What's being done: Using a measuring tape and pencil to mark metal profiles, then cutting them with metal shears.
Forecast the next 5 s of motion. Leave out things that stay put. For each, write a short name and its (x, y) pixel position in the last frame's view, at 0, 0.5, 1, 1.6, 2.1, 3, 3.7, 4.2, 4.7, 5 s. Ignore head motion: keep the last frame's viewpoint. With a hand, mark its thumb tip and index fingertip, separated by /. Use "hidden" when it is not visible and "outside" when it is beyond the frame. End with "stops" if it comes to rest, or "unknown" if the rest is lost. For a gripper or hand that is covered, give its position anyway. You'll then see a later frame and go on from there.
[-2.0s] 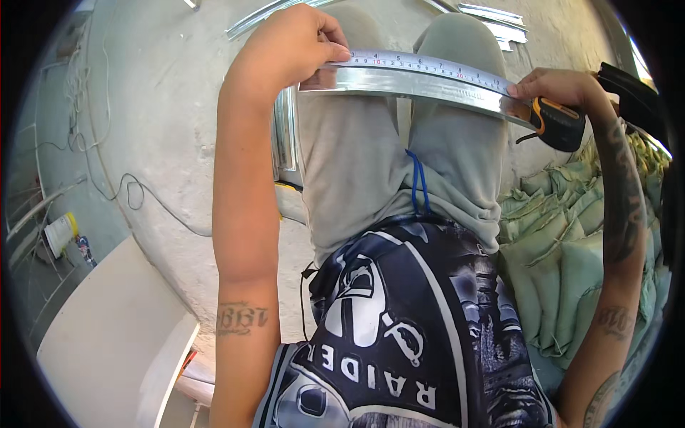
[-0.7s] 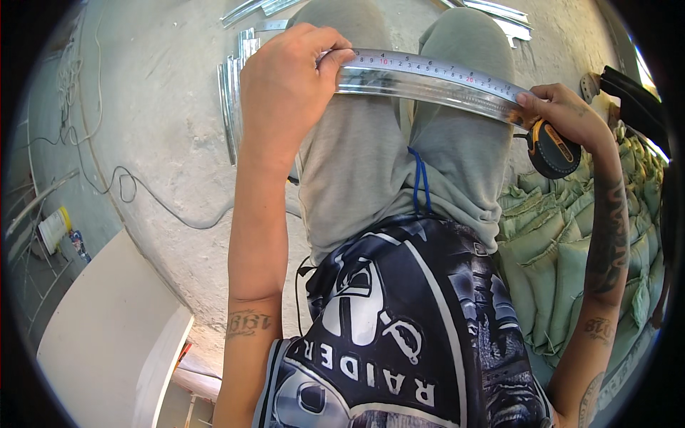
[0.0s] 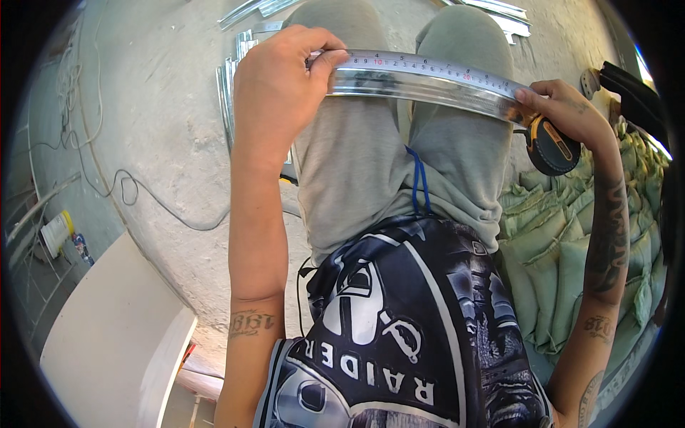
black and yellow tape measure: (552, 146) (536, 151) (526, 151) (525, 152) (527, 156) (529, 155) (528, 155) (587, 168) (535, 218) (531, 229)
yellow pencil: hidden hidden (439, 75) (418, 91) (426, 97) (425, 94) hidden hidden hidden hidden
short silver metal profile: (424, 87) (421, 92) (488, 87) (490, 85) (479, 83) (456, 87) (412, 81) outside (217, 112) hidden
left hand: (342, 56)/(337, 55) (275, 43)/(273, 24) (475, 69)/(460, 79) (432, 92)/(442, 82) (432, 99)/(441, 91) (431, 93)/(437, 88) (404, 141)/(421, 126) (283, 74)/(267, 38) (224, 130)/(213, 130) (248, 23)/(246, 18)
right hand: (517, 90)/(531, 113) (508, 96)/(520, 108) (511, 94)/(526, 116) (509, 94)/(525, 113) (512, 96)/(525, 111) (507, 92)/(521, 108) (513, 94)/(519, 106) (613, 119)/(589, 109) (566, 169)/(539, 169) (562, 191)/(531, 188)

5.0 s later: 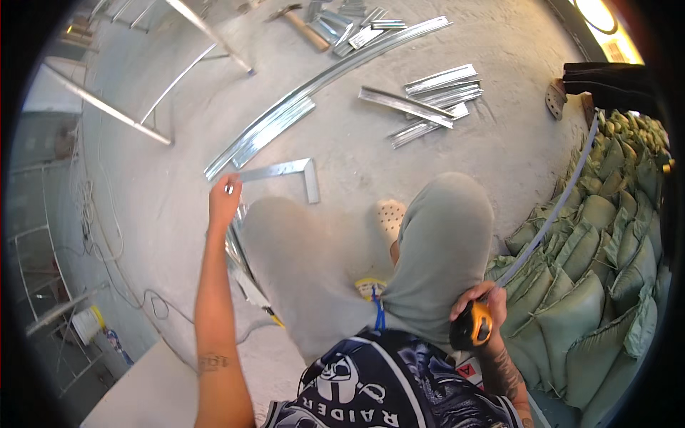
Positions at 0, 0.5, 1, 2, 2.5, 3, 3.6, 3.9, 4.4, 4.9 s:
black and yellow tape measure: (472, 324) (477, 338) (465, 328) (499, 289) (485, 319) (474, 323) (485, 310) (485, 318) (494, 290) (491, 310)
short silver metal profile: (407, 107) (402, 104) (359, 98) (335, 321) (332, 319) (334, 310) (355, 310) (353, 311) (351, 298) (358, 302)
left hand: (237, 185)/(233, 178) (372, 111)/(379, 97) (320, 111)/(330, 95) (239, 259)/(229, 243) (256, 292)/(248, 271) (269, 276)/(256, 261) (275, 277)/(267, 265) (275, 275)/(268, 264) (270, 274)/(263, 263) (274, 270)/(266, 258)
right hand: (499, 285)/(471, 293) (497, 305)/(466, 319) (481, 294)/(454, 308) (467, 266)/(485, 258) (454, 270)/(478, 264) (444, 282)/(469, 277) (457, 264)/(462, 235) (453, 275)/(461, 259) (454, 247)/(470, 229) (456, 261)/(464, 236)

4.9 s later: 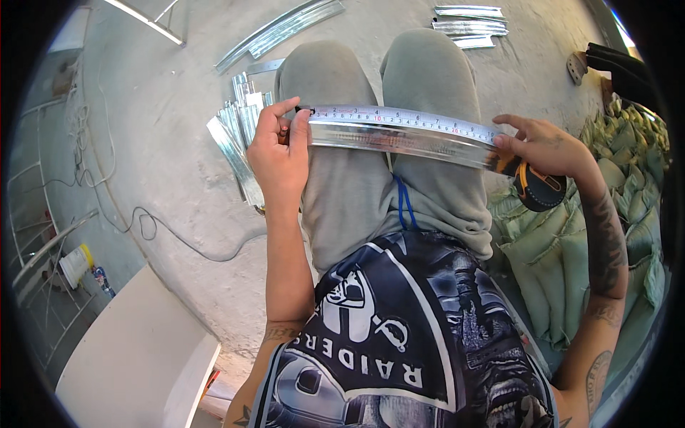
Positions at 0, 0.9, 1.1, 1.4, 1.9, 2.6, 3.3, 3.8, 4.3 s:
black and yellow tape measure: (539, 185) (535, 161) (536, 161) (534, 162) (532, 166) (530, 168) (528, 168) (512, 181) (516, 175)
yellow pencil: hidden (242, 172) (275, 136) (337, 129) (339, 143) (341, 144) hidden hidden hidden
short silver metal profile: (405, 141) (401, 129) (402, 129) (401, 130) (404, 131) (403, 131) (403, 129) (390, 129) (398, 128)
left hand: (303, 115)/(295, 103) (210, 145)/(250, 108) (290, 117)/(316, 105) (346, 122)/(351, 114) (350, 138)/(349, 134) (353, 138)/(348, 137) (329, 110)/(337, 100) (312, 114)/(304, 112) (339, 112)/(329, 111)
right hand: (499, 135)/(502, 123) (494, 114)/(510, 127) stops

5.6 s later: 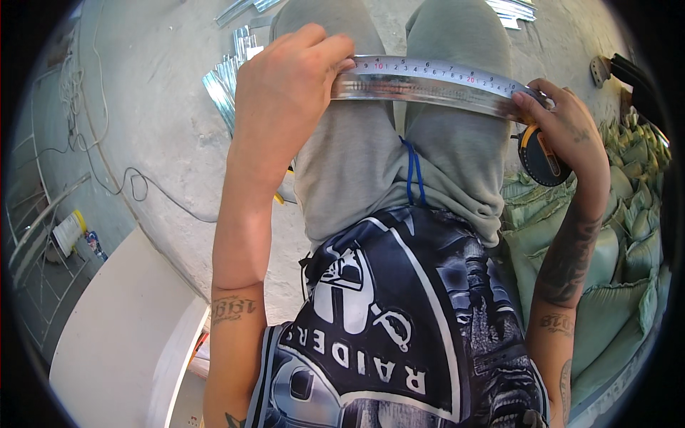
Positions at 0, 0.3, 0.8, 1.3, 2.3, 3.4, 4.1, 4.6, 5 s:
black and yellow tape measure: (544, 156) (544, 156) (542, 152) (525, 155) (523, 156) (527, 157) (589, 183) (545, 199) (555, 201)
yellow pencil: hidden hidden hidden (354, 145) hidden (419, 191) hidden hidden hidden
short silver metal profile: (420, 89) (419, 89) (414, 92) (404, 94) (401, 94) (401, 94) (235, 36) (233, 124) (230, 124)
left hand: (346, 63)/(345, 58) (344, 63)/(343, 59) (336, 62)/(339, 51) (291, 89)/(361, 94) (433, 104)/(440, 99) (436, 188)/(444, 184) (263, 86)/(238, 75) (239, 96)/(216, 101) outside
right hand: (520, 92)/(536, 99) (517, 93)/(531, 102) (514, 93)/(530, 109) (506, 94)/(521, 107) (504, 93)/(521, 100) (507, 93)/(524, 102) (613, 139)/(592, 126) (579, 174)/(551, 164) (578, 184)/(551, 175)

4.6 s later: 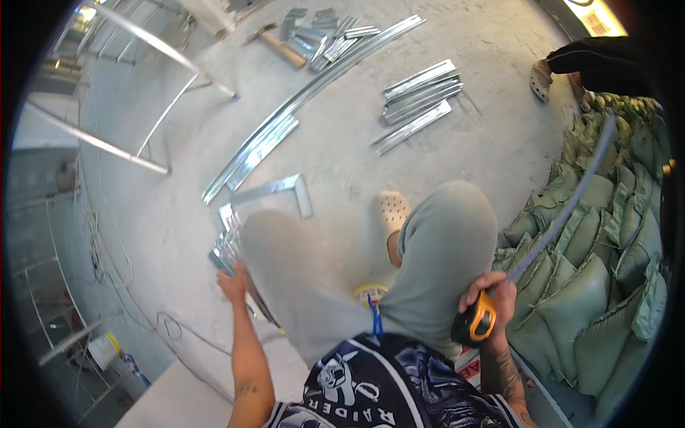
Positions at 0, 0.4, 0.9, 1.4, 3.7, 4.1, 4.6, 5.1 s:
black and yellow tape measure: (474, 320) (483, 319) (478, 317) (453, 294) (460, 277) (441, 308) (438, 306) (431, 324)
short silver metal profile: (241, 284) (238, 294) (232, 314) (222, 356) stops
short silver metal profile: (412, 127) (412, 127) (386, 127) (202, 386) (337, 277) (309, 319) (308, 321) (315, 324)
left hand: (239, 262)/(222, 268) (343, 133)/(329, 125) (346, 157)/(335, 148) (183, 311)/(196, 284) (229, 318)/(226, 304) (268, 298)/(254, 283) (267, 295)/(253, 282) (274, 298)/(257, 284)
right hand: (509, 282)/(479, 284) (513, 286)/(481, 294) (512, 280)/(479, 288) (468, 245)/(445, 261) (405, 243)/(435, 241) (401, 252)/(431, 248) (395, 263)/(427, 247) (407, 277)/(415, 247)

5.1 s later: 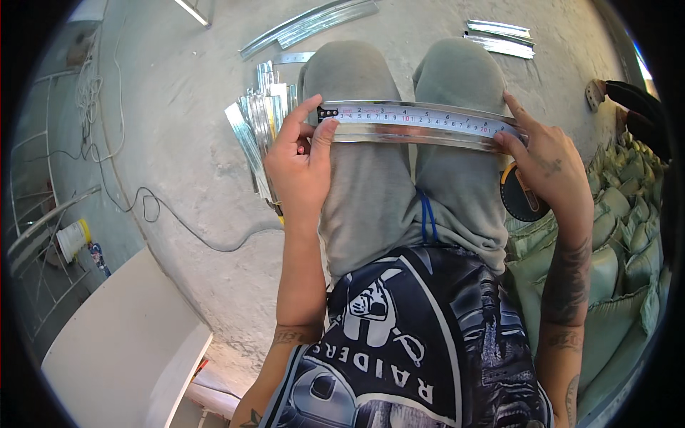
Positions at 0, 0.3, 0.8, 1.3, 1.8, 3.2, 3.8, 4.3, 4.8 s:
yellow pencil: hidden hidden (309, 143) (359, 143) (363, 142) hidden hidden hidden hidden
left hand: (333, 120)/(313, 101) (312, 125)/(294, 106) (285, 133)/(311, 110) (370, 136)/(368, 135) (373, 139)/(371, 138) (367, 116)/(372, 112) (363, 111)/(364, 104) (367, 110)/(364, 102) (368, 108)/(363, 102)
right hand: (505, 135)/(509, 116) (500, 132)/(517, 135) (499, 130)/(516, 142) (501, 129)/(516, 136) (502, 128)/(517, 137) (501, 131)/(515, 140) (501, 129)/(506, 138) (497, 126)/(506, 138) (490, 117)/(513, 136)

